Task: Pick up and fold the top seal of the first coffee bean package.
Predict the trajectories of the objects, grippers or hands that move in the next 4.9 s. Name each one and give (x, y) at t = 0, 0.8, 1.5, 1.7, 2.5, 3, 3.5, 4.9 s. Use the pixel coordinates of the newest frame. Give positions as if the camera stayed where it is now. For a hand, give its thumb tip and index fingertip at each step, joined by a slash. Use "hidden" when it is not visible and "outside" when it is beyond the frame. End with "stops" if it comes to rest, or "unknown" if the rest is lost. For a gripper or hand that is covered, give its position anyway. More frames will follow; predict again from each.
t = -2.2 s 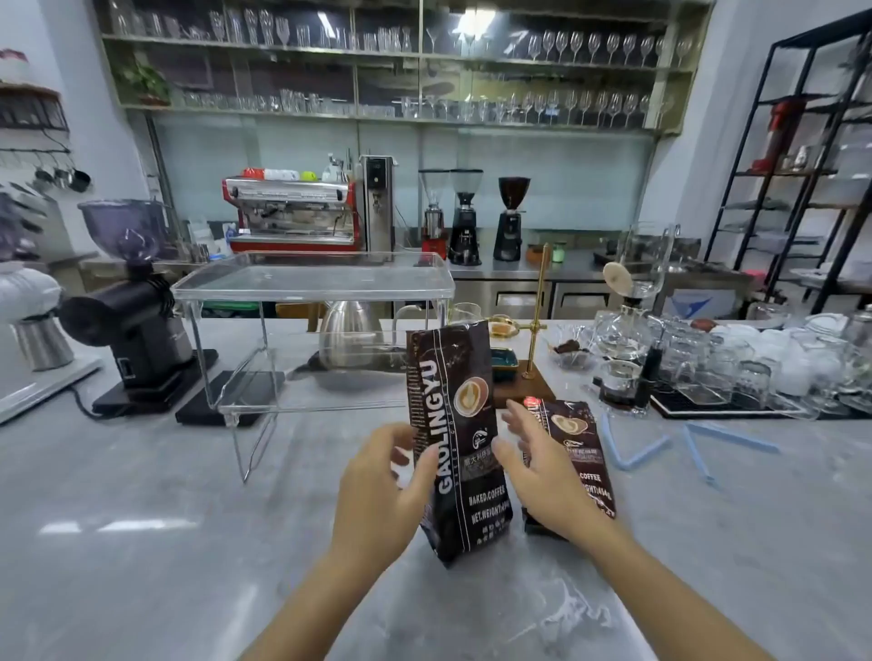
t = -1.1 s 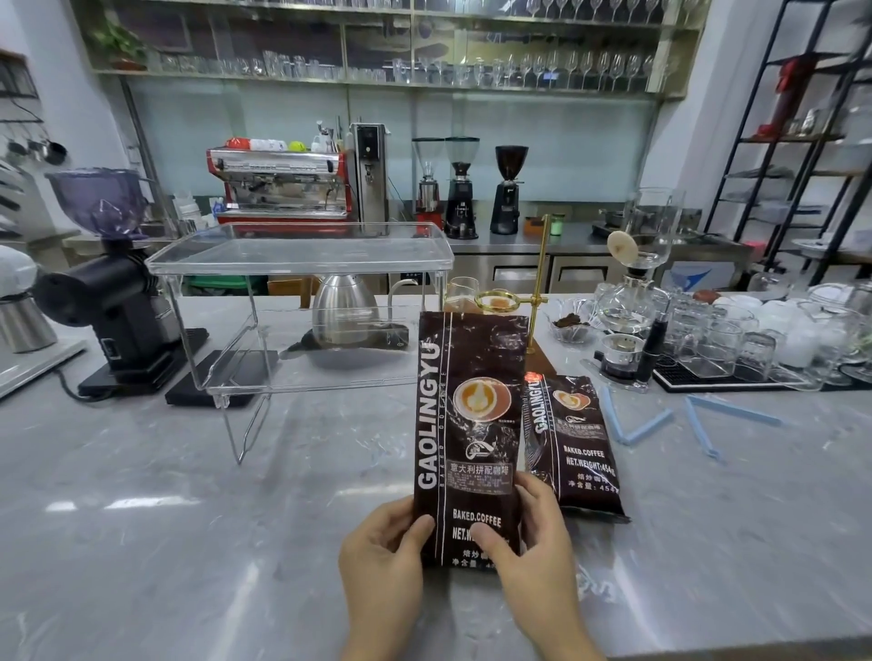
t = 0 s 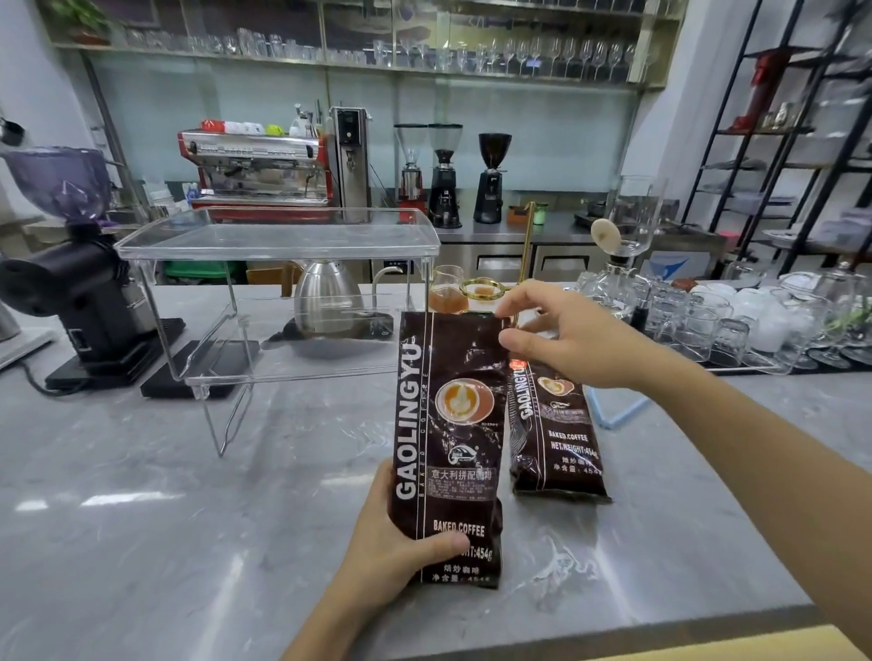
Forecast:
dark brown coffee bean bag: (450, 447) (465, 439) (478, 423) (490, 419) (516, 445) (509, 459) (505, 460) (473, 420)
left hand: (462, 547)/(428, 465) (477, 564)/(439, 462) (489, 538)/(472, 488) (498, 539)/(479, 490) (439, 508)/(452, 479) (423, 514)/(478, 491) (417, 520)/(483, 494) (448, 493)/(469, 465)
right hand: (499, 336)/(495, 323) (509, 325)/(530, 342) (538, 274)/(560, 312) (563, 279)/(577, 313) (537, 314)/(543, 343) (547, 317)/(527, 331) (524, 299)/(507, 305) (470, 440)/(484, 397)

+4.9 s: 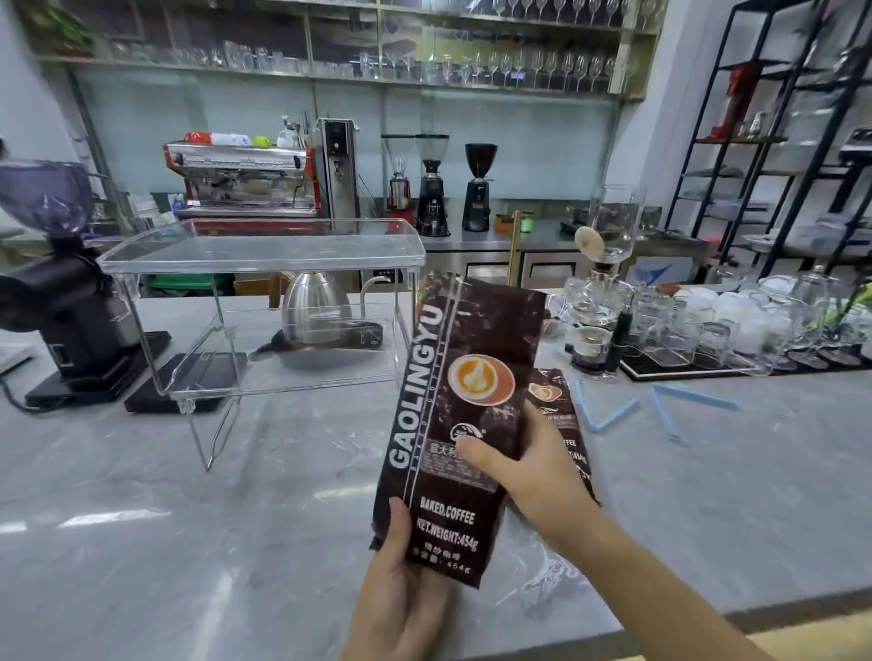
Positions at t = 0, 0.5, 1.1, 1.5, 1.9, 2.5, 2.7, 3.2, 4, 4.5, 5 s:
dark brown coffee bean bag: (459, 427) (469, 463) (473, 482) (480, 493) (483, 501) (475, 508) (473, 522) (474, 507) (470, 507) (472, 535) (465, 538)
left hand: (435, 500)/(457, 472) (446, 535)/(406, 480) (438, 461)/(436, 442) (452, 419)/(423, 394) (445, 425)/(440, 389) (438, 463)/(445, 438) (437, 469)/(444, 449) (425, 457)/(430, 475) (416, 457)/(430, 439) (412, 465)/(433, 461) (471, 465)/(458, 450)
right hand: (456, 447)/(470, 404) (474, 481)/(501, 421) (508, 459)/(509, 437) (519, 429)/(533, 392) (549, 413)/(527, 388) (509, 462)/(501, 432) (515, 457)/(498, 443) (524, 460)/(541, 484) (521, 455)/(504, 437) (547, 464)/(510, 461) (492, 473)/(487, 450)

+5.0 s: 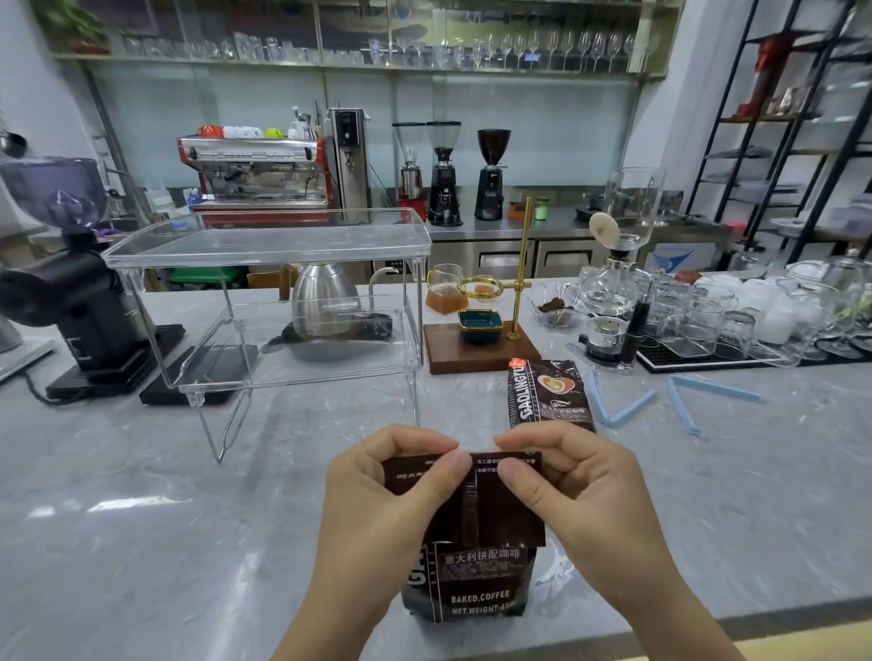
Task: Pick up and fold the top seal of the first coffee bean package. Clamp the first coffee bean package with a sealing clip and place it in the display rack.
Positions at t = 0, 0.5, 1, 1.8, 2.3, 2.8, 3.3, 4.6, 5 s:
dark brown coffee bean bag: (470, 540) (476, 544) (478, 539) (481, 533) (472, 522) (468, 510) (477, 508) stops
left hand: (476, 464)/(463, 448) (471, 465)/(470, 461) (474, 458)/(470, 455) (482, 464)/(482, 475) (466, 446)/(477, 454) (466, 435)/(475, 445) (466, 438)/(471, 444) (459, 448)/(462, 448) (457, 450)/(462, 450)
right hand: (499, 472)/(494, 448) (482, 466)/(481, 466) (528, 440)/(510, 475) (530, 436)/(511, 459) (514, 417)/(495, 435) (511, 413)/(492, 433) (551, 393)/(521, 417) (604, 429)/(617, 441) (620, 433)/(627, 445)

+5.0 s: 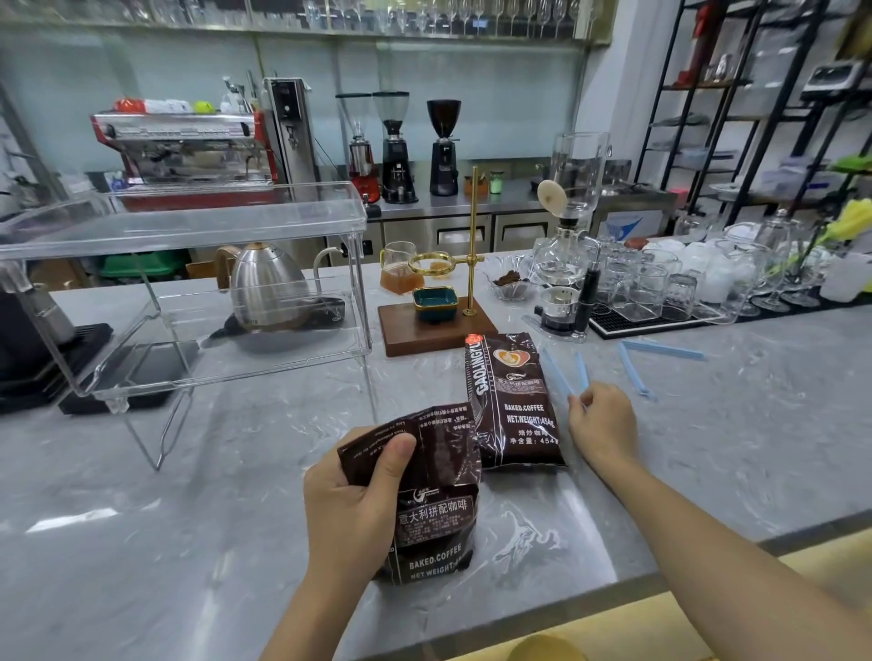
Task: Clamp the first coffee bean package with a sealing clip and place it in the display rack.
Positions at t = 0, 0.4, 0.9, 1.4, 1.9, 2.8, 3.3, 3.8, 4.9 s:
dark brown coffee bean bag: (425, 493) (424, 492) (423, 491) (424, 494) (426, 507) (426, 515) stops
light blue sealing clip: (570, 377) (552, 338) (499, 375) (528, 399) (442, 423) (427, 436) (421, 457) (420, 458) (395, 467)
left hand: (403, 435)/(408, 435) (405, 433)/(407, 435) (406, 429)/(411, 432) (404, 433)/(412, 440) (413, 452)/(423, 444) (415, 468)/(426, 454) (420, 464)/(431, 458) (421, 459)/(429, 448) (420, 480)/(420, 463)
right hand: (574, 400)/(582, 411) (566, 372)/(569, 382) (546, 407)/(528, 413) (593, 399)/(547, 414) (529, 395)/(491, 422) (505, 429)/(486, 430) (510, 406)/(480, 428) (510, 412)/(480, 436) (483, 461)/(456, 434)

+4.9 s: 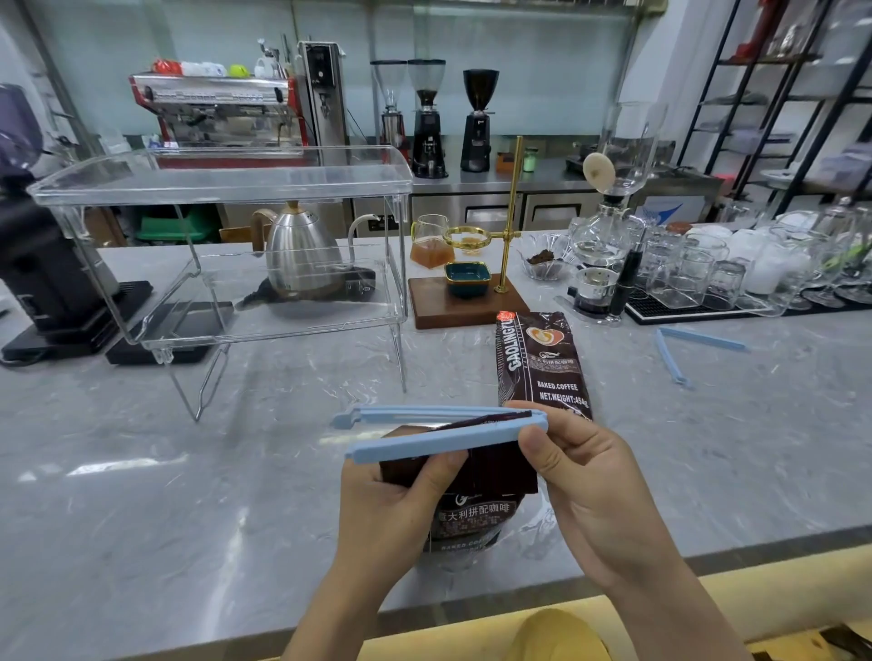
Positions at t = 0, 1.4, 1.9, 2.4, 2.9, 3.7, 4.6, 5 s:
dark brown coffee bean bag: (469, 482) (468, 485) (466, 483) (463, 484) (458, 486) (461, 489) (434, 458) (434, 462)
light blue sealing clip: (441, 428) (432, 435) (433, 430) (445, 420) (443, 423) (440, 433) (407, 373) (404, 375)
left hand: (461, 445)/(461, 428) (482, 447)/(478, 433) (460, 451)/(456, 422) (408, 415)/(428, 403) (409, 413)/(423, 410) (451, 451)/(454, 449) (416, 419)/(420, 436) (413, 430)/(418, 427)
right hand: (533, 428)/(498, 402) (503, 433)/(482, 408) (506, 417)/(491, 399) (527, 421)/(504, 395) (524, 425)/(500, 398) (498, 435)/(486, 413) (454, 408)/(454, 405) (456, 443)/(450, 426)

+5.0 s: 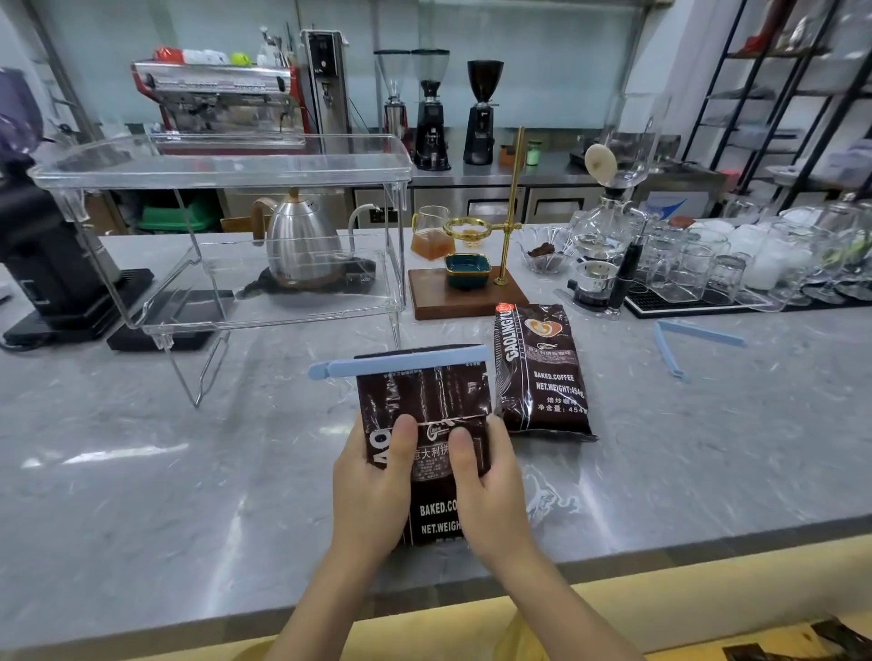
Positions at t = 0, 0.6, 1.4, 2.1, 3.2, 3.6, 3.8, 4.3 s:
dark brown coffee bean bag: (429, 447) (432, 452) (212, 397) (177, 282) (194, 252) (196, 253) stops
light blue sealing clip: (401, 361) (410, 362) (174, 269) (129, 186) (173, 202) (183, 206) (183, 211) (190, 216)
left hand: (409, 415)/(415, 413) (424, 451)/(416, 427) (225, 436)/(208, 385) (244, 357)/(195, 297) (174, 314)/(183, 271) (192, 304)/(173, 233) (203, 296)/(186, 226) (209, 299)/(195, 243)
right hand: (452, 429)/(446, 413) (461, 430)/(448, 429) (278, 420)/(293, 365) (227, 373)/(231, 278) (228, 304)/(231, 262) (211, 299)/(243, 226) (213, 303)/(237, 231) (217, 294)/(243, 243)

